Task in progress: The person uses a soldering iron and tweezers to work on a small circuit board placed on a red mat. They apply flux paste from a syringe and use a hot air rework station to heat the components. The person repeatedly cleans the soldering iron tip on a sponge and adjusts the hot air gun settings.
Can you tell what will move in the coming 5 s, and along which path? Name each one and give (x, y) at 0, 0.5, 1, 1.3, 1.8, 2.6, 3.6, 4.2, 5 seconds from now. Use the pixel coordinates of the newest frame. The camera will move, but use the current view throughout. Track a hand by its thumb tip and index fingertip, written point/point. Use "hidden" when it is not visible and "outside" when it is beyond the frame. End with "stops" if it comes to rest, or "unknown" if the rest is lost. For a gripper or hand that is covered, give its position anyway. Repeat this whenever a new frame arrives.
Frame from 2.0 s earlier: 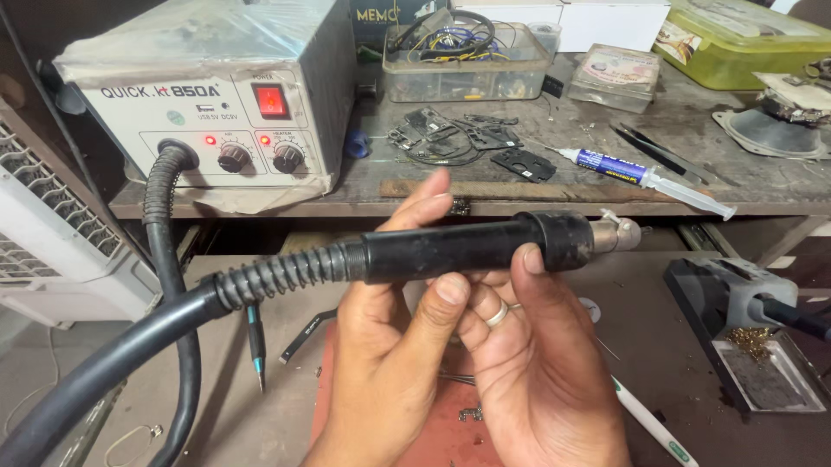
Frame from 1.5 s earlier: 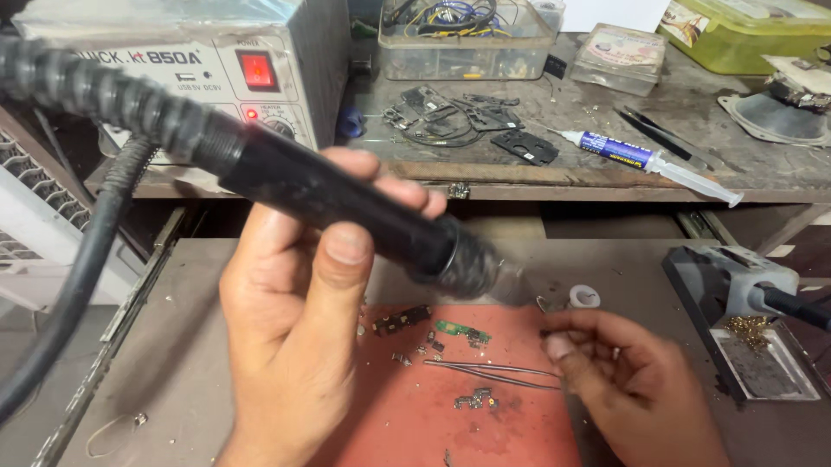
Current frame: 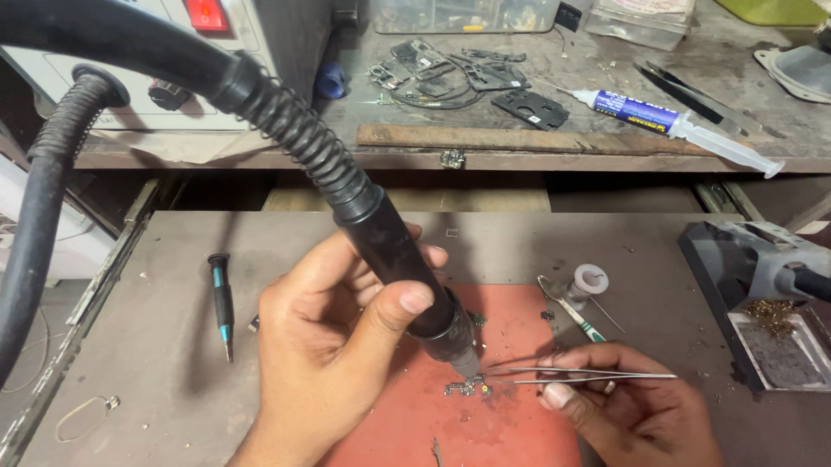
black hot air gun handpiece: (388, 248) (385, 246) (387, 248) (388, 247) (388, 250) (396, 250) (410, 255) (411, 250) (405, 251)
left hand: (422, 287)/(410, 232) (419, 286)/(407, 232) (422, 287)/(413, 239) (426, 288)/(417, 243) (428, 290)/(418, 246) (430, 290)/(421, 246) (441, 297)/(434, 253) stops

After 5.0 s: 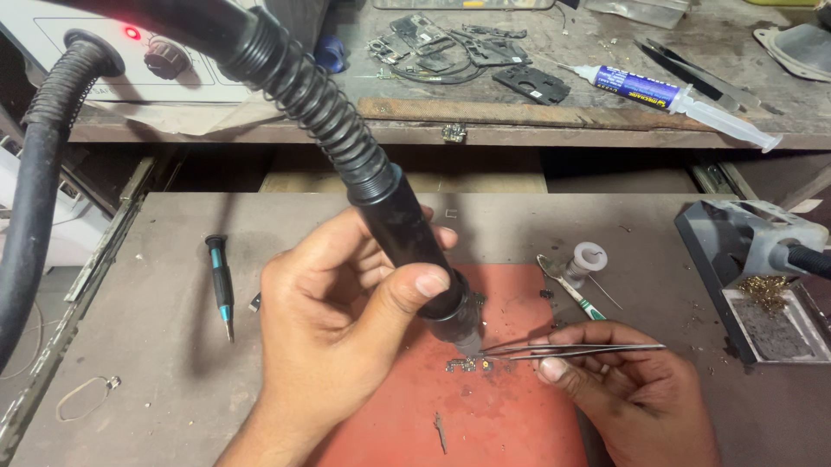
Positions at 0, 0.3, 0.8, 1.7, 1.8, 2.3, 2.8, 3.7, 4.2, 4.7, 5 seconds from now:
black hot air gun handpiece: (401, 227) (407, 228) (398, 230) (427, 236) (427, 236) (425, 238) (388, 226) (411, 234) (395, 225) (413, 228) (388, 222)
left hand: (441, 272)/(430, 234) (447, 274)/(439, 236) (441, 274)/(430, 235) (463, 286)/(453, 241) (462, 284)/(453, 242) (461, 286)/(452, 243) (434, 274)/(423, 230) (452, 282)/(443, 236) (434, 270)/(422, 220) (452, 276)/(436, 223) (427, 267)/(413, 218)

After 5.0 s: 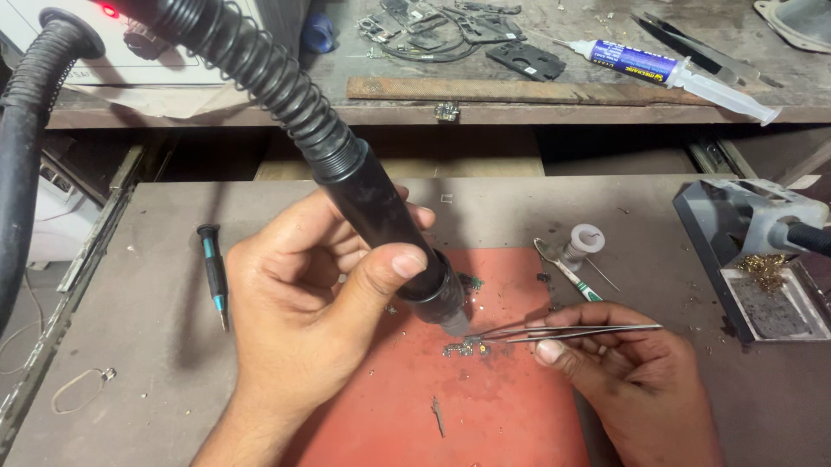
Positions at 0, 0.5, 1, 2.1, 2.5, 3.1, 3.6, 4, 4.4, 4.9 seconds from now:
black hot air gun handpiece: (373, 205) (365, 209) (376, 212) (401, 220) (377, 218) (367, 213) (376, 215) (371, 215) (372, 216) (363, 212)
left hand: (414, 251)/(400, 201) (407, 253)/(393, 202) (418, 259)/(404, 210) (444, 271)/(431, 219) (423, 268)/(408, 220) (413, 260)/(402, 212) (422, 265)/(410, 218) (418, 263)/(406, 217) (417, 264)/(406, 218) (411, 259)/(397, 208)

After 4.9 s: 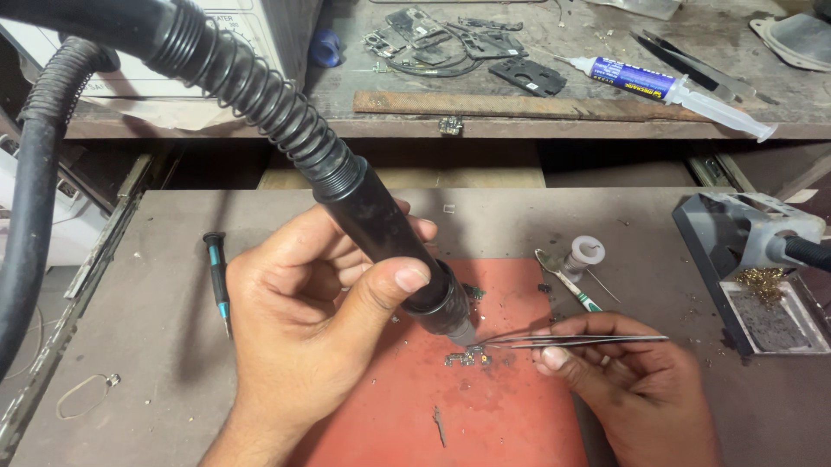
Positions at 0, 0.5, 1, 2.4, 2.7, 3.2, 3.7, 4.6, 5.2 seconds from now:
silver metal tweezers: (574, 340) (584, 323) (582, 307) (568, 348) (562, 353) (559, 353) (558, 353) (570, 345) (572, 310)
left hand: (419, 266)/(405, 217) (419, 265)/(409, 222) (419, 266)/(409, 222) (413, 263)/(404, 224) (413, 263)/(404, 225) (413, 262)/(404, 226) (411, 265)/(402, 224) (403, 259)/(395, 219) (401, 260)/(393, 220)
right hand: (554, 358)/(552, 334) (565, 339)/(564, 315) (558, 319)/(562, 294) (545, 367)/(546, 345) (544, 372)/(547, 350) (542, 371)/(544, 349) (541, 369)/(543, 347) (551, 359)/(556, 336) (550, 320)/(558, 299)

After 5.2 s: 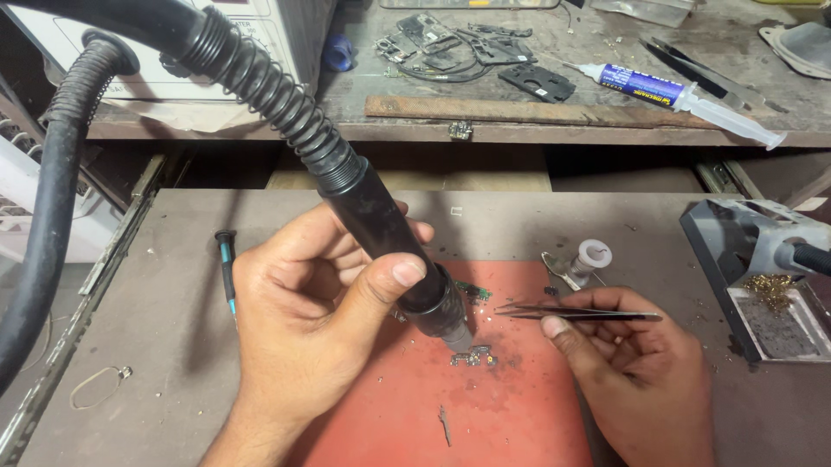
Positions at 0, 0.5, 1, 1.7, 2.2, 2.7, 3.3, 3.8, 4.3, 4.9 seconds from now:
black hot air gun handpiece: (373, 219) (372, 217) (380, 220) (374, 219) (374, 218) (387, 223) (378, 223) (400, 222) (386, 220) (364, 211)
silver metal tweezers: (579, 314) (610, 334) (586, 347) (581, 355) (580, 355) (581, 353) (584, 353) (586, 351) stops
left hand: (412, 261)/(404, 223) (412, 259)/(404, 220) (420, 259)/(412, 226) (414, 258)/(406, 224) (414, 259)/(406, 226) (426, 265)/(417, 233) (418, 266)/(410, 232) (439, 266)/(429, 236) (426, 266)/(417, 230) (407, 252)/(399, 218)
right hand: (557, 324)/(565, 303) (580, 351)/(587, 325) (566, 362)/(569, 339) (562, 372)/(567, 345) (563, 372)/(566, 344) (563, 372)/(567, 343) (566, 372)/(569, 342) (571, 366)/(576, 340) stops

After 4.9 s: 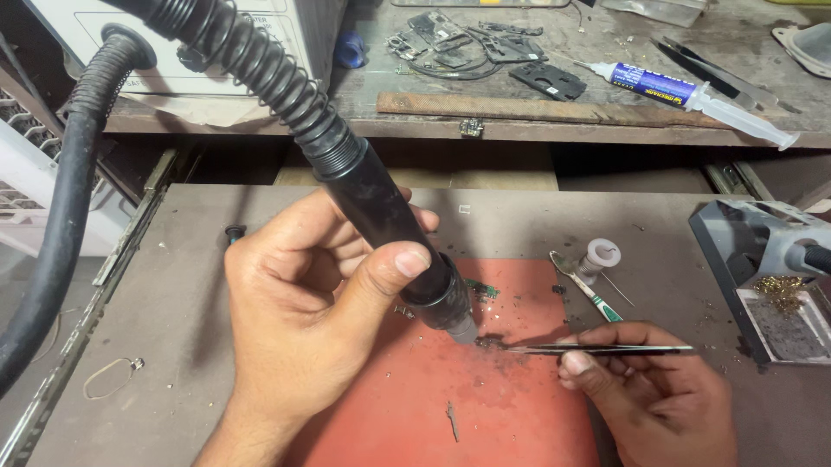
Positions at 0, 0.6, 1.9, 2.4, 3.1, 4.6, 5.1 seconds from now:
black hot air gun handpiece: (375, 208) (366, 202) (422, 223) (422, 224) (421, 225) (406, 216) (403, 216)
silver metal tweezers: (597, 349) (622, 360) (587, 354) (586, 357) (586, 354) (617, 329) (626, 338)
left hand: (417, 249)/(409, 215) (409, 247)/(402, 211) (459, 267)/(451, 235) unknown
right hand: (579, 363)/(586, 338) (586, 361)/(595, 338) (568, 368)/(572, 348) (567, 369)/(573, 350) (567, 366)/(574, 347) (583, 334)/(598, 313) (595, 349)/(603, 324)

